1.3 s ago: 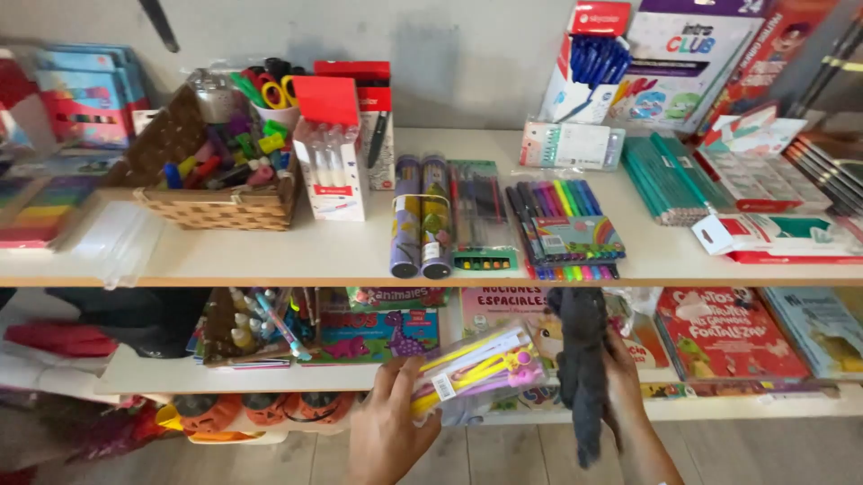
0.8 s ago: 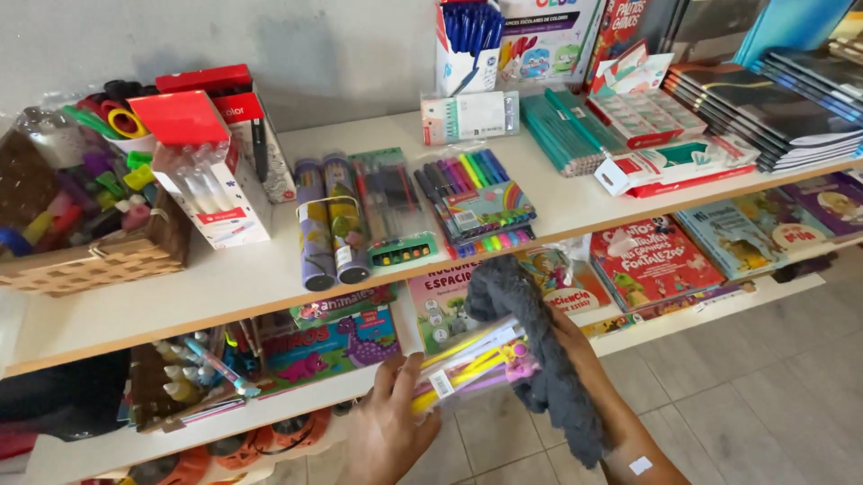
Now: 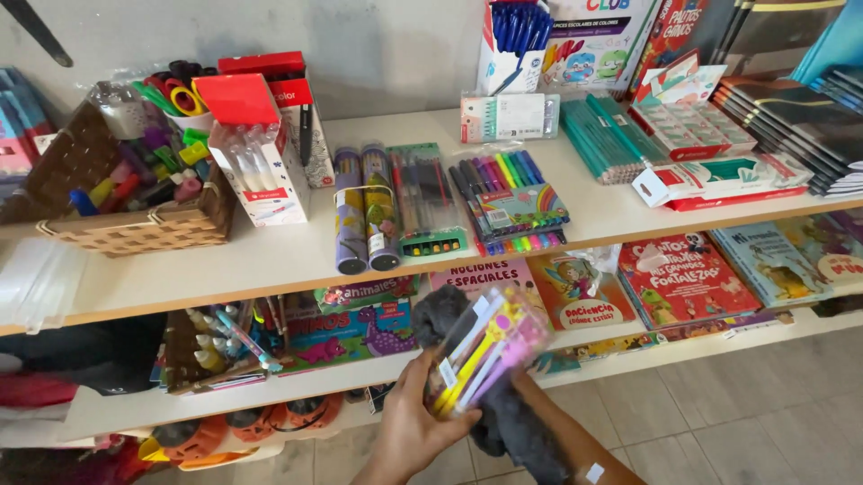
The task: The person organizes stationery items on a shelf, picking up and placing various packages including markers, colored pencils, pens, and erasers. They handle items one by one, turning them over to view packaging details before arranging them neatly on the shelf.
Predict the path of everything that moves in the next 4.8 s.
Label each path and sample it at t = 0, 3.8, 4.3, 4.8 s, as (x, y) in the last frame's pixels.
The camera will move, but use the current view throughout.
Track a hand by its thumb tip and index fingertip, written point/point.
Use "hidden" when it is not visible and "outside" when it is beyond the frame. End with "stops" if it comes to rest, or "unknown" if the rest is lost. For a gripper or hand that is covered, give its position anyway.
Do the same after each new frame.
clear pack of pink and yellow novelty pens: (485, 350) (360, 55) stops
dark grey cleaning cloth: (502, 401) (513, 304) stops
small pack of neon gel pens: (510, 117) (510, 117) (506, 120) (539, 165)
right hand: (495, 462)/(485, 479) (525, 82)/(526, 72) (543, 110)/(544, 97) (563, 212)/(577, 215)

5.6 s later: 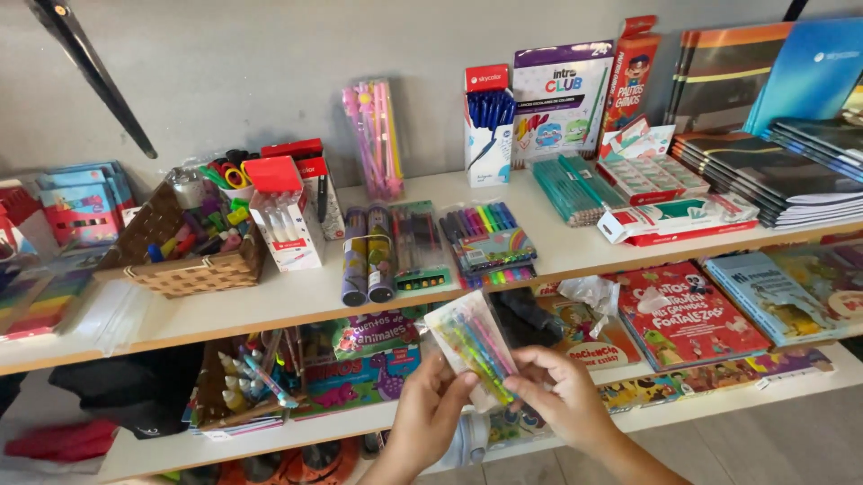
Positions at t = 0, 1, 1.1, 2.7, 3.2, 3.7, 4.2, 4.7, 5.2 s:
small pack of neon gel pens: (475, 350) (550, 227) (547, 229) (512, 230) stops
red and white box of blue pens: (488, 127) (488, 127) (488, 127) (438, 134) (428, 134) (434, 134) (493, 228) (479, 306) (488, 335)
left hand: (473, 372)/(475, 351) (478, 419)/(470, 378) (472, 420)/(466, 386) unknown
right hand: (503, 383)/(496, 365) (571, 235)/(577, 207) (564, 237)/(570, 215) (444, 178)/(442, 160) (432, 179)/(430, 160) (439, 175)/(436, 142) (503, 236)/(479, 191) (573, 335)/(508, 273) (554, 304)/(492, 272)

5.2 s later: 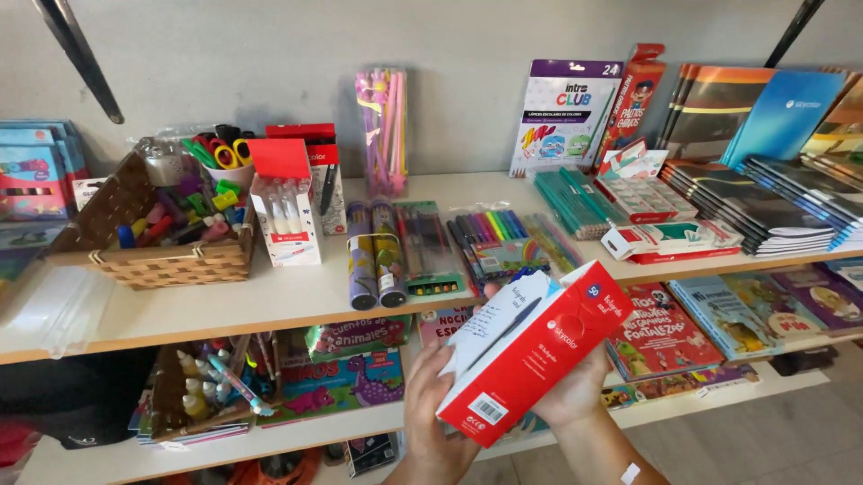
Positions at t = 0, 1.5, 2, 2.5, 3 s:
left hand: (504, 420)/(446, 374) (536, 421)/(434, 348) (461, 396)/(476, 350) (507, 427)/(492, 407) (500, 431)/(487, 420)
right hand: (597, 323)/(524, 285) (598, 318)/(580, 283) (600, 338)/(604, 309) (624, 340)/(548, 292) (613, 318)/(536, 282)

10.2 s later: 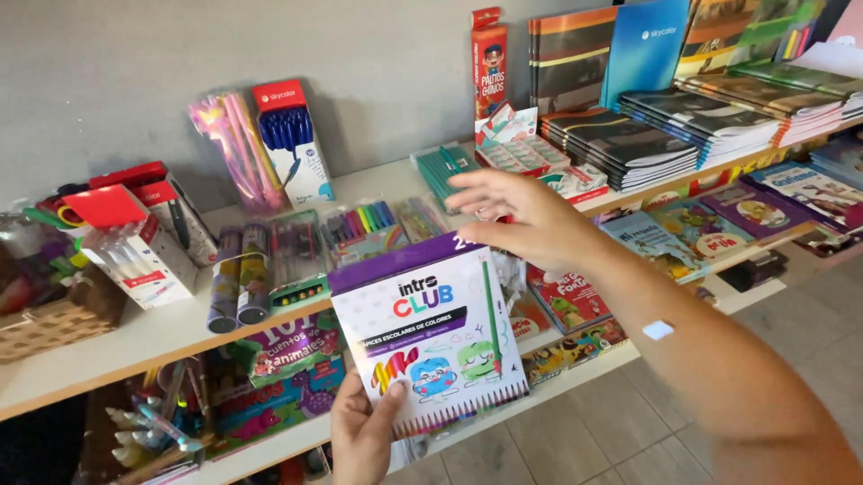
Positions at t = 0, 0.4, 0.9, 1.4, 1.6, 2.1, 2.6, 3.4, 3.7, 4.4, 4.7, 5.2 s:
purple and white Intro Club colored pencil box: (429, 337) (455, 391) (438, 460) (397, 480) (391, 481) outside (413, 471) (420, 468) (424, 469) (424, 475) (425, 473) (430, 464)
left hand: (403, 383)/(392, 357) (432, 443)/(415, 413) (466, 446)/(460, 429) (427, 435)/(415, 435) (419, 434)/(410, 437) (420, 436)/(415, 434) (437, 439)/(434, 436) (440, 433)/(434, 432) (443, 435)/(443, 446) (451, 435)/(447, 446) (453, 433)/(449, 444) (471, 429)/(452, 434)
right hand: (463, 233)/(450, 182) (491, 376)/(478, 347) (466, 438)/(454, 406) (423, 462)/(418, 406) (422, 466)/(416, 412) (430, 472)/(419, 413) (445, 461)/(439, 406) (453, 458)/(453, 404) (455, 462)/(453, 409) (467, 474)/(459, 414) (464, 469)/(456, 415) (465, 457)/(462, 407)

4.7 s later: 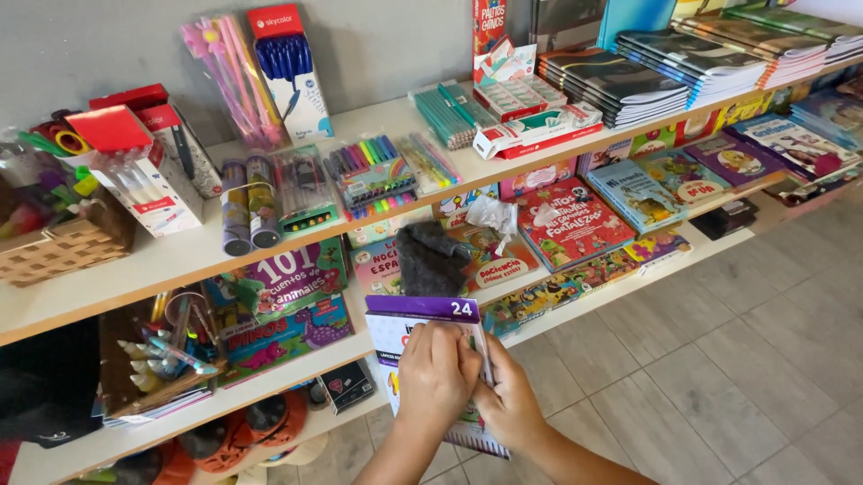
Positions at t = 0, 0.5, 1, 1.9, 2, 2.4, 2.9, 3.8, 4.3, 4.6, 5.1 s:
purple and white Intro Club colored pencil box: (434, 375) (438, 367) (432, 371) (429, 375) (429, 375) (430, 374) (430, 374) (432, 371) (429, 369) (430, 346) (423, 325)
left hand: (459, 339)/(456, 347) (476, 334)/(459, 340) (459, 332)/(456, 338) (458, 335)/(455, 343) (459, 336)/(456, 344) (457, 340)/(453, 344) (452, 342)/(451, 347) (450, 344)/(447, 348) (442, 341)/(441, 344) (468, 362)/(463, 363) (567, 428)/(570, 422)
right hand: (468, 372)/(460, 329) (468, 363)/(464, 323) (465, 368)/(463, 325) (461, 371)/(460, 330) (460, 371)/(459, 329) (460, 371)/(459, 330) (462, 372)/(460, 331) (459, 365)/(459, 326) (455, 363)/(454, 328) (459, 327)/(462, 299) (450, 311)/(451, 280)

